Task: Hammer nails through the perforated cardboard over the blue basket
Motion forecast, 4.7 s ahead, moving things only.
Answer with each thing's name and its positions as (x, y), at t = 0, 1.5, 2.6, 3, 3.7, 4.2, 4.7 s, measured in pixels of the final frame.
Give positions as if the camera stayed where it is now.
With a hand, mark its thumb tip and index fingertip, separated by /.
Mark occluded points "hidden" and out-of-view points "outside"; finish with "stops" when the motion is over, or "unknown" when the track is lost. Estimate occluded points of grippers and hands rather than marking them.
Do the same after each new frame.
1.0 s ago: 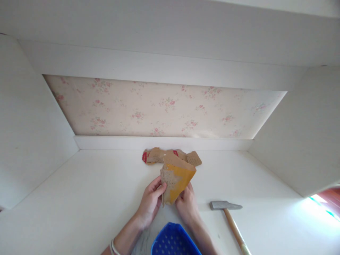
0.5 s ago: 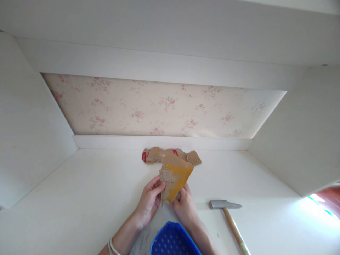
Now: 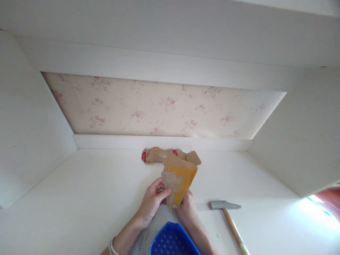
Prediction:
perforated cardboard with yellow tape: (177, 181) (176, 189) (176, 187) (174, 186) (176, 188) (176, 189) (178, 194)
left hand: (171, 189)/(172, 180) (170, 187)/(170, 187) (169, 187)/(170, 188) (167, 185)/(169, 185) (170, 187)/(170, 188) (168, 187)/(170, 187) (170, 188)/(171, 190)
right hand: (174, 195)/(169, 194) (173, 193)/(166, 189) (173, 193)/(167, 190) (172, 190)/(168, 189) (175, 190)/(170, 190) (172, 188)/(170, 183) (175, 184)/(177, 177)

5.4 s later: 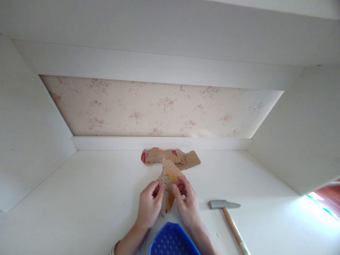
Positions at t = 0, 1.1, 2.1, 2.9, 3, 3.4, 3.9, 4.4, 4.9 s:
perforated cardboard with yellow tape: (170, 184) hidden (161, 177) (174, 182) (173, 182) (157, 174) (148, 171) (159, 176) (174, 181)
pair of metal nails: hidden hidden hidden hidden hidden (175, 183) (168, 186) hidden hidden
right hand: (176, 187)/(176, 180) (172, 190)/(166, 190) (177, 185)/(174, 185) (173, 189)/(170, 188) (172, 190)/(169, 189) (181, 187)/(178, 188) (165, 197)/(162, 199) (170, 191)/(166, 195) (171, 190)/(168, 187)

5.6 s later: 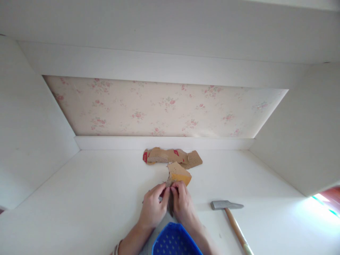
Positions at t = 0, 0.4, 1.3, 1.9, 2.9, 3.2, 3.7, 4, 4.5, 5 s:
perforated cardboard with yellow tape: (176, 180) (174, 179) (159, 170) (162, 173) (174, 188) (174, 188) (175, 191) (175, 191) (169, 195) (171, 188)
left hand: (168, 189)/(171, 190) (167, 188)/(169, 188) (152, 176)/(154, 179) (158, 180)/(155, 176) (173, 191)/(174, 183) (172, 187)/(174, 184) (173, 190)/(175, 186) (173, 190)/(175, 185) (165, 182)/(169, 181) (164, 179)/(168, 180)
right hand: (175, 188)/(171, 191) (172, 188)/(170, 185) (186, 181)/(183, 180) (180, 186)/(175, 188) (177, 183)/(175, 180) (180, 180)/(174, 182) (177, 183)/(175, 180) (176, 183)/(174, 181) (170, 189)/(168, 187) (178, 179)/(171, 178)

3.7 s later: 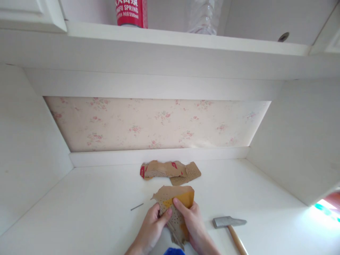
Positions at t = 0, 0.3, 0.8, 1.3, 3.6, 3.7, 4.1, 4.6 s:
perforated cardboard with yellow tape: (174, 208) (174, 208) (168, 214) (170, 205) hidden outside stops
metal nail: hidden hidden hidden hidden hidden hidden (183, 209) outside
left hand: (172, 208)/(174, 203) (173, 208)/(174, 202) (163, 199)/(168, 198) (163, 196)/(166, 196) unknown
right hand: (176, 199)/(175, 196) (175, 200)/(173, 197) (169, 207)/(167, 205) (177, 195)/(170, 194) (174, 206)/(175, 198) (173, 207)/(173, 200) (184, 217)/(185, 207) outside

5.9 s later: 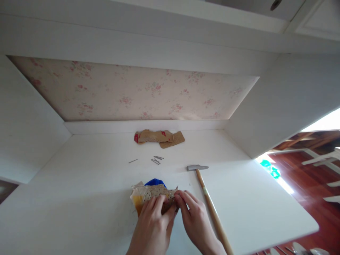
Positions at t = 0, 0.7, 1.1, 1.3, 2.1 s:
left hand: (171, 212)/(178, 205) (170, 202)/(174, 199) (172, 196)/(179, 194) (171, 196)/(176, 198) (169, 194)/(171, 194)
right hand: (179, 197)/(173, 202) (176, 197)/(170, 201) (176, 199)/(173, 209) (178, 202)/(177, 194) (208, 201)/(205, 197)

